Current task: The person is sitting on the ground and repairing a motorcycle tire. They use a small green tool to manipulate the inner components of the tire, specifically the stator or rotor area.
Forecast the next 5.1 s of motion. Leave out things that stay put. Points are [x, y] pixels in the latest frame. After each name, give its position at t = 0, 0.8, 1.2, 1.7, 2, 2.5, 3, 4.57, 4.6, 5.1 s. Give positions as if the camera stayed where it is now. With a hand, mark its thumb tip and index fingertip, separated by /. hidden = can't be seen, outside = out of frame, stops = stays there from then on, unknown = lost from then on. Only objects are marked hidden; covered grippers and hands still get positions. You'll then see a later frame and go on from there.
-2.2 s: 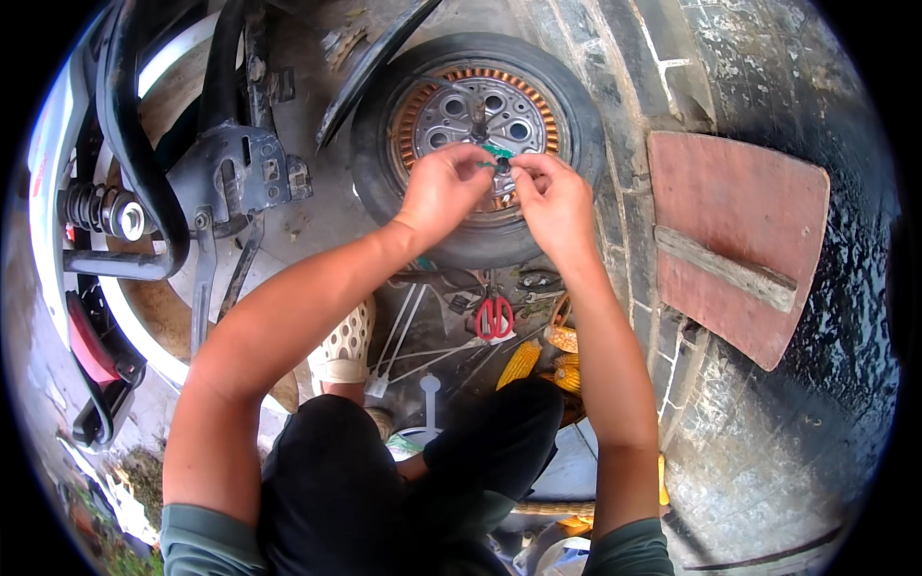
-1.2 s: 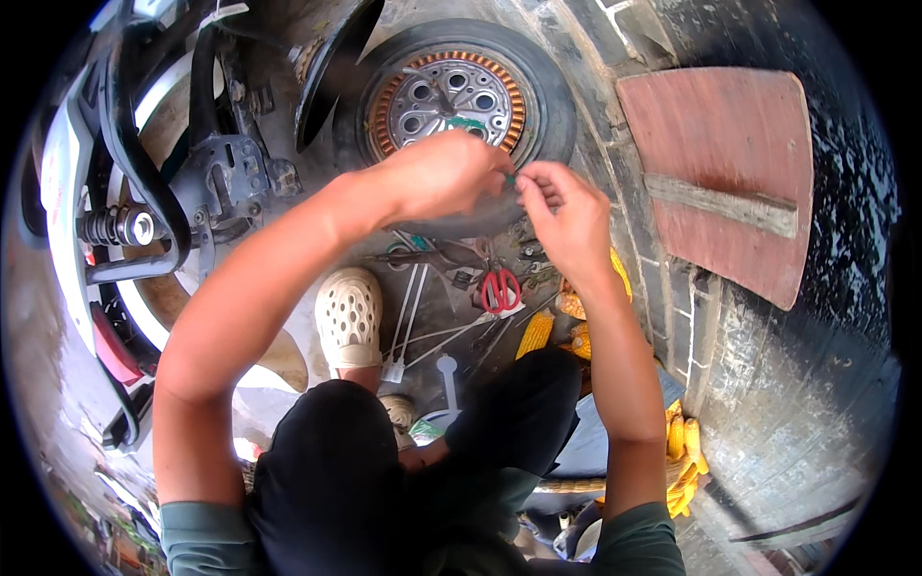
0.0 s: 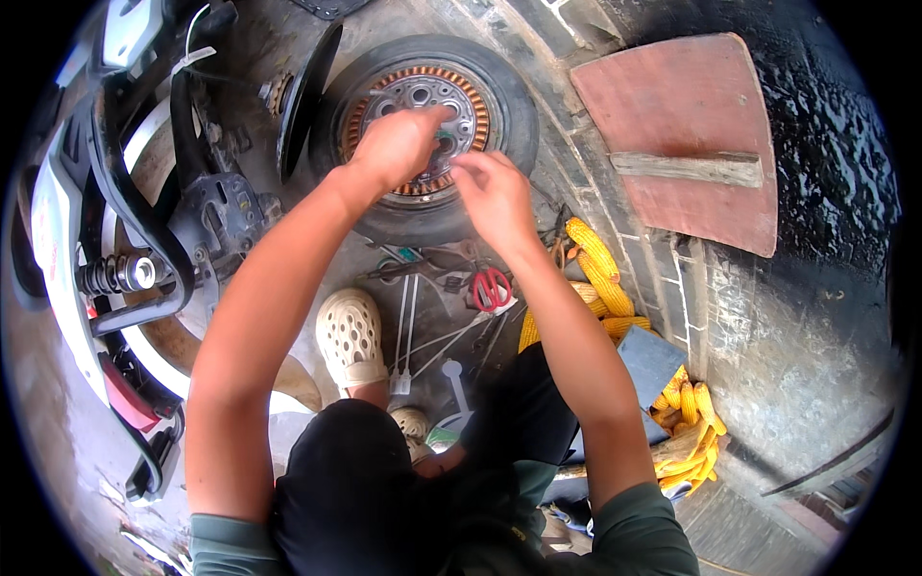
green circuit board with wires: [448, 128] hidden hidden hidden hidden [438, 161] hidden [430, 135] stops
left hand: [430, 142]/[445, 116] [421, 151]/[450, 137] [422, 147]/[433, 140] [426, 151]/[436, 143] [423, 153]/[433, 144] [419, 155]/[430, 145] [423, 151]/[431, 145] [436, 144]/[435, 137] [436, 143]/[435, 137] [427, 143]/[420, 132]
right hand: [456, 170]/[456, 163] [442, 155]/[444, 150] [443, 157]/[446, 153] [446, 159]/[447, 151] [448, 159]/[448, 153] [448, 163]/[450, 156] [455, 165]/[456, 158] [444, 160]/[452, 151] stops

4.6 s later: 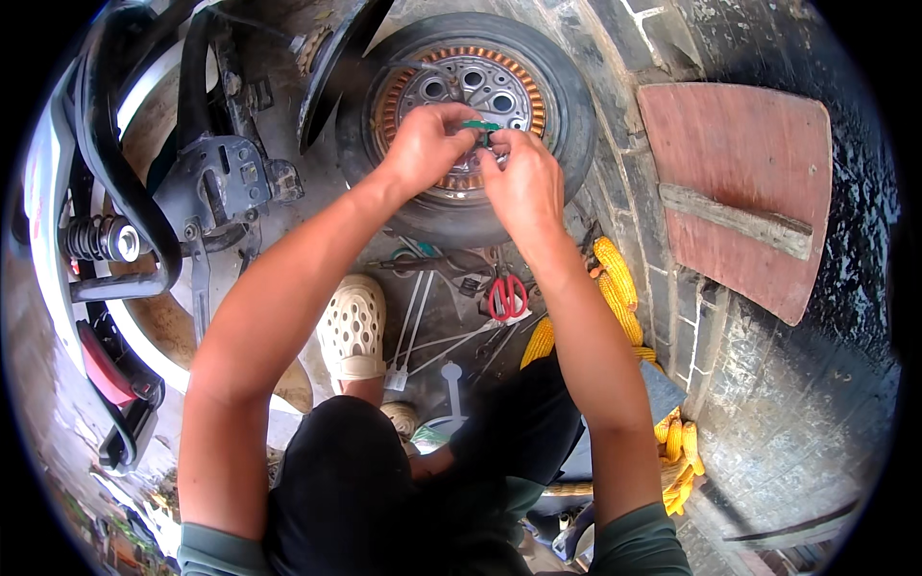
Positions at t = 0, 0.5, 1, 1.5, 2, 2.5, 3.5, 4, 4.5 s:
left hand: [479, 133]/[478, 126] [468, 132]/[463, 118] [470, 153]/[477, 139] [469, 148]/[481, 134] [471, 145]/[480, 136] [487, 153]/[486, 130] [492, 128]/[477, 137] [482, 127]/[476, 137] [484, 128]/[475, 136]

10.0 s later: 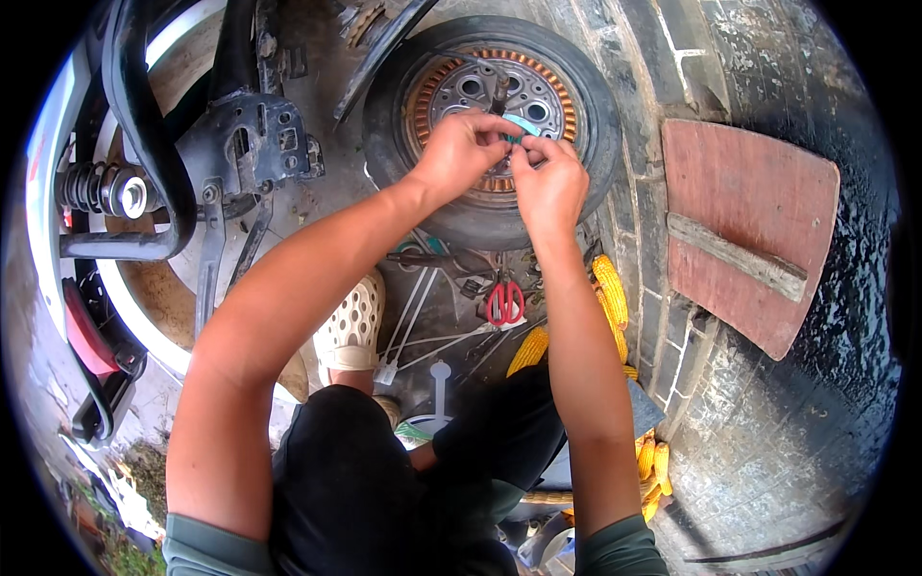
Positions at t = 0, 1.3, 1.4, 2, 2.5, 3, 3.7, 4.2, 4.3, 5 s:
left hand: [506, 150]/[518, 134] [500, 151]/[491, 155] [505, 155]/[497, 158] [502, 136]/[499, 139] [513, 134]/[513, 136] [501, 144]/[510, 131] [484, 148]/[484, 137] [502, 138]/[495, 144] [500, 126]/[500, 133] [496, 139]/[504, 136]
right hand: [519, 149]/[525, 146] [513, 161]/[516, 151] [513, 162]/[514, 151] [519, 153]/[519, 148] [522, 141]/[527, 149] [520, 143]/[533, 145] [500, 158]/[509, 146] [506, 155]/[513, 142] [510, 152]/[515, 144] [519, 143]/[513, 159]

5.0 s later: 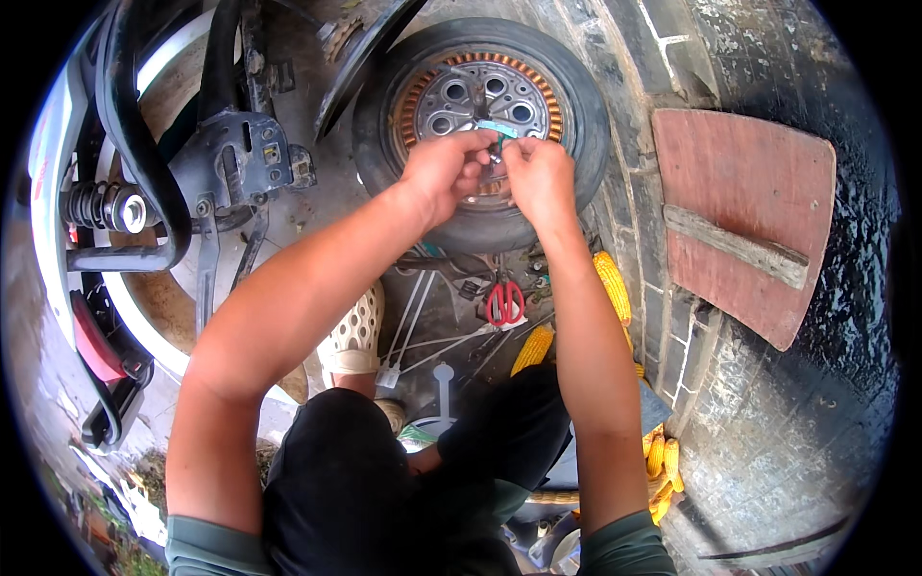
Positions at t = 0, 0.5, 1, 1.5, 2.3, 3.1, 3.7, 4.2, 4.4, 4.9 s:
right hand: [508, 142]/[503, 159] [499, 141]/[520, 147] [507, 142]/[526, 144] [518, 147]/[520, 140] [492, 160]/[498, 152] [496, 148]/[498, 159] [498, 160]/[504, 157] [503, 148]/[505, 154] [503, 149]/[502, 158] [495, 152]/[494, 156]

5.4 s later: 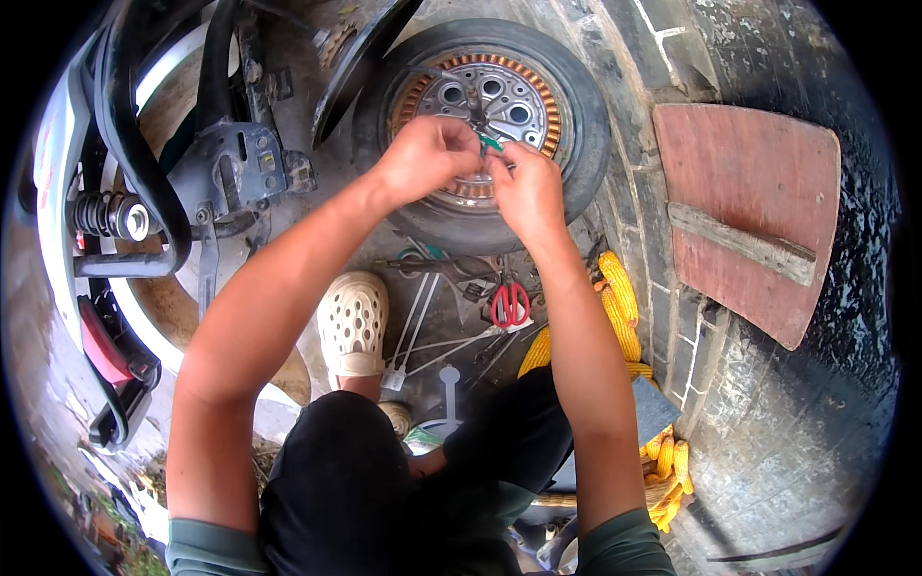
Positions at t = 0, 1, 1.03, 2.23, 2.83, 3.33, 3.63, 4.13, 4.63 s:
left hand: [479, 161]/[476, 160] [488, 138]/[493, 142] [488, 138]/[492, 141] [474, 162]/[474, 160] [466, 161]/[481, 152] [484, 140]/[473, 119] [474, 142]/[470, 134] [475, 127]/[485, 122] [477, 150]/[480, 136]
right hand: [487, 161]/[492, 159] [498, 150]/[492, 154] [500, 150]/[494, 153] [497, 158]/[495, 148] [497, 151]/[496, 146] [494, 157]/[493, 141] [485, 168]/[492, 141] [491, 147]/[494, 141] [508, 143]/[499, 139]

